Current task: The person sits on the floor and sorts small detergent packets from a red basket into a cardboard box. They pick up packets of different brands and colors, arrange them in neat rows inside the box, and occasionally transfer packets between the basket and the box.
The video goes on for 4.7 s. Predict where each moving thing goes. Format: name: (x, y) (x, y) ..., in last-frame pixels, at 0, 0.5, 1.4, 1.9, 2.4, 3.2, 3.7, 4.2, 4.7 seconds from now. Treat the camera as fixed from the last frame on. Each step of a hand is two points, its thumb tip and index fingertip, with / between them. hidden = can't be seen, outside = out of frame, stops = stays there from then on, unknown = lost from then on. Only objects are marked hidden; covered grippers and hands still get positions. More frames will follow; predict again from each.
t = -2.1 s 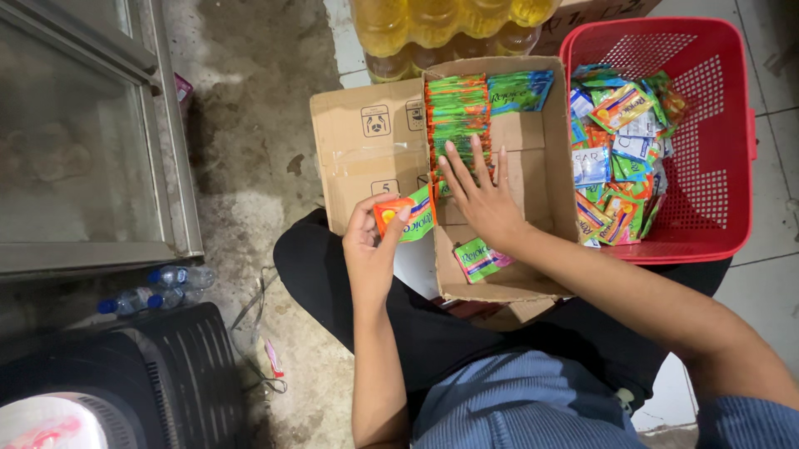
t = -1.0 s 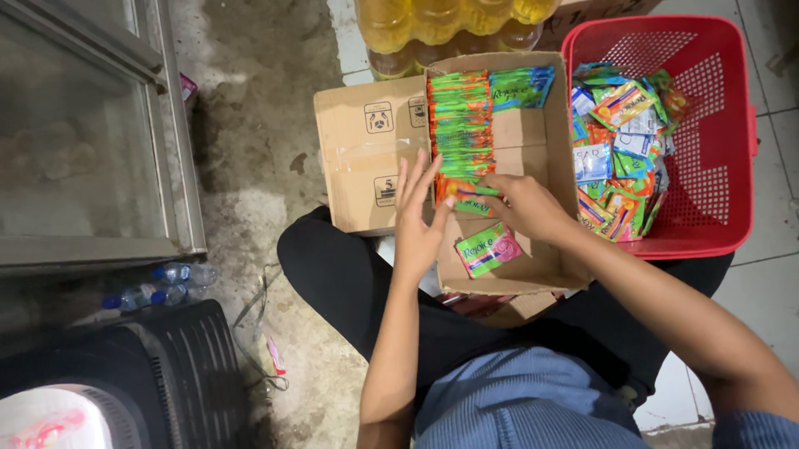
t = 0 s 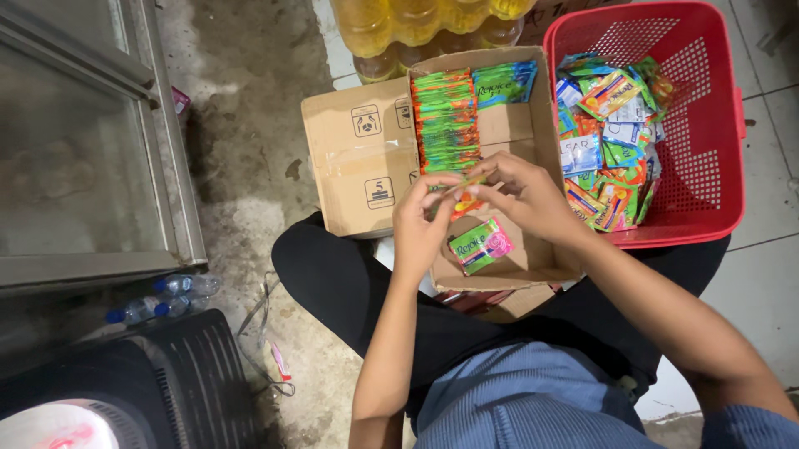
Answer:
green and orange Rejoice sachet: (464, 196) (443, 192) (462, 191) hidden hidden hidden hidden hidden hidden
left hand: (452, 196)/(455, 179) (430, 206)/(420, 171) (441, 195)/(455, 135) (444, 185)/(465, 133) (449, 188)/(466, 134) (487, 196)/(486, 139) (665, 162)/(687, 122) (601, 133)/(612, 108) (605, 138)/(617, 113)
right hand: (477, 192)/(472, 174) (459, 212)/(452, 194) (452, 206)/(484, 153) (450, 201)/(482, 151) (450, 195)/(480, 145) (507, 200)/(502, 165) (658, 176)/(650, 157) (577, 151)/(590, 129) (570, 153)/(581, 130)

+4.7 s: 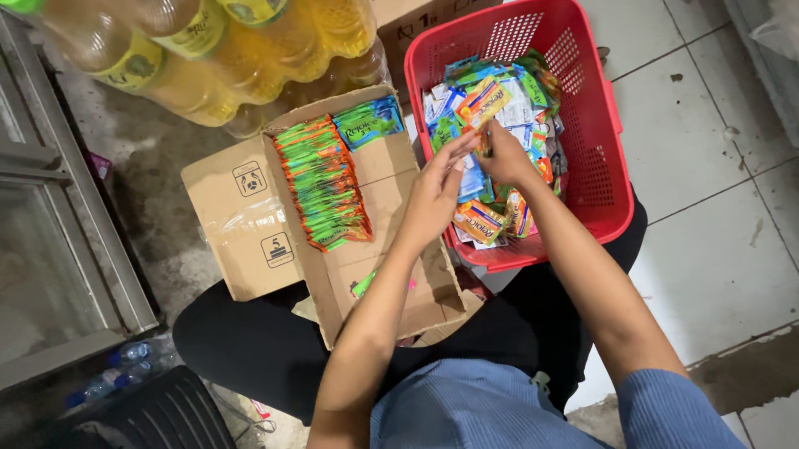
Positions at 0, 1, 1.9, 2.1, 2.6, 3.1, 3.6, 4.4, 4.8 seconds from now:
bunch of green and orange Rejoice sachets: (483, 141) (511, 155) (517, 169) (504, 171) (375, 241) (302, 275) (247, 277) (251, 283) (254, 284)
left hand: (463, 163)/(471, 134) (492, 182)/(474, 140) (490, 187)/(487, 167) (487, 188)/(483, 172) (361, 255)/(358, 231) (293, 282)/(287, 266) (239, 286)/(234, 273) (241, 290)/(239, 277) (244, 291)/(241, 280)
right hand: (477, 156)/(483, 131) (527, 175)/(541, 151) (534, 181)/(526, 171) (523, 181)/(521, 177) (394, 251)/(398, 206) (334, 272)/(338, 249) (356, 240)/(361, 223) (354, 241)/(328, 210) (338, 241)/(311, 208)

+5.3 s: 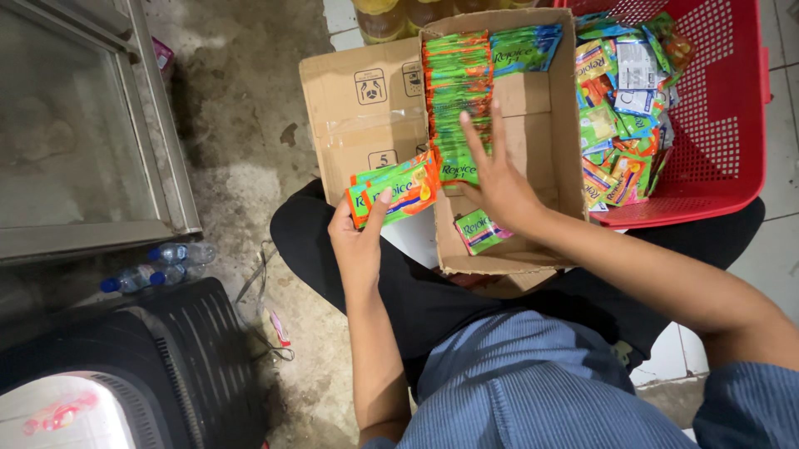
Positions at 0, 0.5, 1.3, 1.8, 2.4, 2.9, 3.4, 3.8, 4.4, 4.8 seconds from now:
bunch of green and orange Rejoice sachets: (393, 190) (404, 193) (395, 191) (396, 192) (399, 193) (451, 195) (450, 204) (420, 199) (425, 193) (428, 178)
green and orange Rejoice sachet: hidden hidden hidden hidden hidden hidden (547, 157) (545, 152) (510, 162) (490, 179)
left hand: (385, 194)/(379, 184) (398, 196)/(392, 187) (388, 195)/(381, 182) (389, 197)/(382, 182) (391, 196)/(384, 183) (440, 197)/(437, 179) (443, 205)/(435, 186) (413, 207)/(405, 190) (415, 200)/(409, 185) (412, 189)/(412, 170)
right hand: (461, 190)/(468, 112) (464, 179)/(482, 131) (474, 168)/(443, 131) (456, 178)/(440, 129) (460, 181)/(465, 108) (467, 207)/(470, 148) (555, 159)/(555, 153) (560, 160)/(560, 155) (517, 174)/(526, 167) (497, 174)/(501, 162)

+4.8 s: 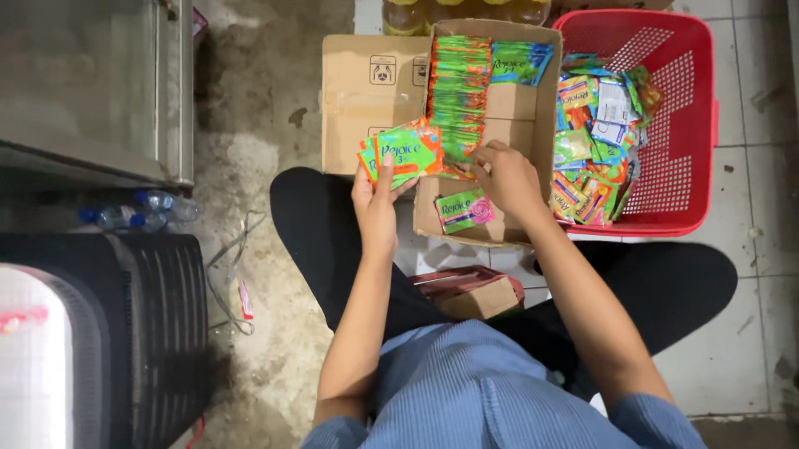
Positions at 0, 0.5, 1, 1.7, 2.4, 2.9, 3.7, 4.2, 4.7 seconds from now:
bunch of green and orange Rejoice sachets: (402, 151) (381, 142) (382, 151) (409, 167) (370, 164) (374, 165) (384, 175) stops
green and orange Rejoice sachet: (461, 170) (446, 153) (448, 149) hidden hidden hidden hidden hidden hidden
left hand: (385, 156)/(389, 142) (361, 156)/(368, 137) (360, 163)/(368, 147) (405, 168)/(411, 153) (347, 163)/(357, 153) (352, 164)/(361, 154) (363, 172)/(371, 162) stops
right hand: (467, 165)/(472, 157) (453, 171)/(477, 146) (452, 161)/(479, 132) (431, 186)/(434, 127) (449, 176)/(451, 161) (456, 163)/(427, 124) (433, 167)/(432, 114) (444, 166)/(428, 120) (437, 153)/(437, 100)

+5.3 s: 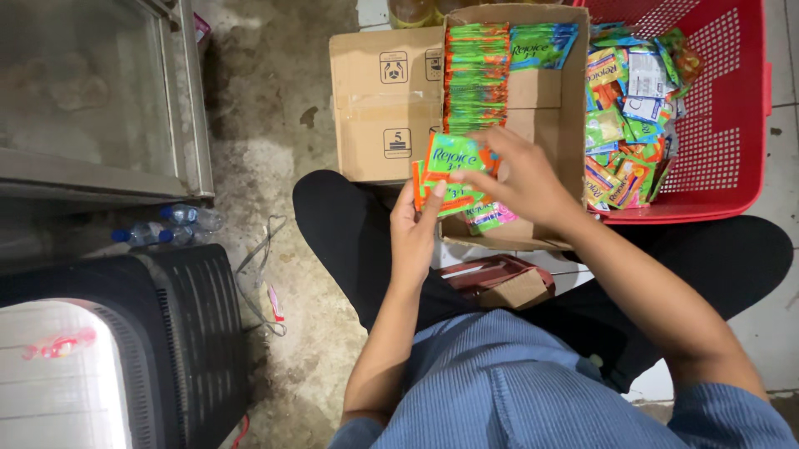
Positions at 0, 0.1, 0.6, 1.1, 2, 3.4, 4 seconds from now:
bunch of green and orange Rejoice sachets: (449, 188) (447, 186) (407, 180) (415, 183) (413, 187) (427, 195) (466, 162)
green and orange Rejoice sachet: (459, 157) (475, 142) (472, 161) (467, 158) (471, 160) (471, 160) hidden
left hand: (439, 187)/(442, 172) (436, 187)/(438, 172) (399, 181)/(387, 164) (405, 185)/(400, 172) (406, 189)/(402, 177) (417, 194)/(417, 188) (459, 196)/(427, 161)
right hand: (459, 178)/(470, 143) (475, 152)/(487, 130) (479, 168)/(487, 152) (467, 177)/(475, 153) (474, 149)/(479, 103) (461, 194)/(455, 153) (473, 173)/(468, 139)

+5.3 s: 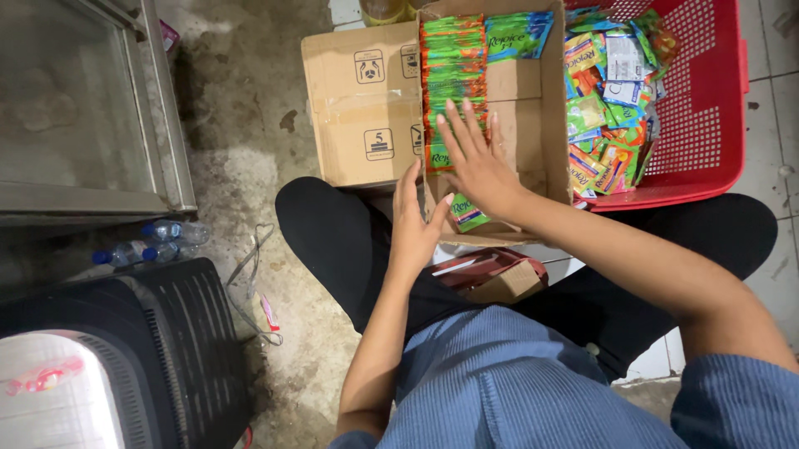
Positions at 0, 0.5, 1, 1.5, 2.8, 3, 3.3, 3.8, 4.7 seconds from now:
blue and green sachet: hidden hidden hidden hidden hidden hidden hidden (573, 110) (621, 96)
left hand: (450, 197)/(416, 157) (461, 157)/(472, 106) (454, 151)/(465, 102) (460, 160)/(475, 103) (473, 164)/(489, 101) (508, 162)/(544, 97) (580, 135)/(638, 82) (604, 136)/(642, 64) (618, 96)/(612, 54)
right hand: (446, 178)/(445, 117) (476, 170)/(487, 130) (486, 170)/(488, 119) (492, 150)/(488, 93) (547, 152)/(534, 131) (621, 127)/(611, 113) (587, 136)/(588, 103) (557, 136)/(561, 99) (644, 117)/(637, 106)

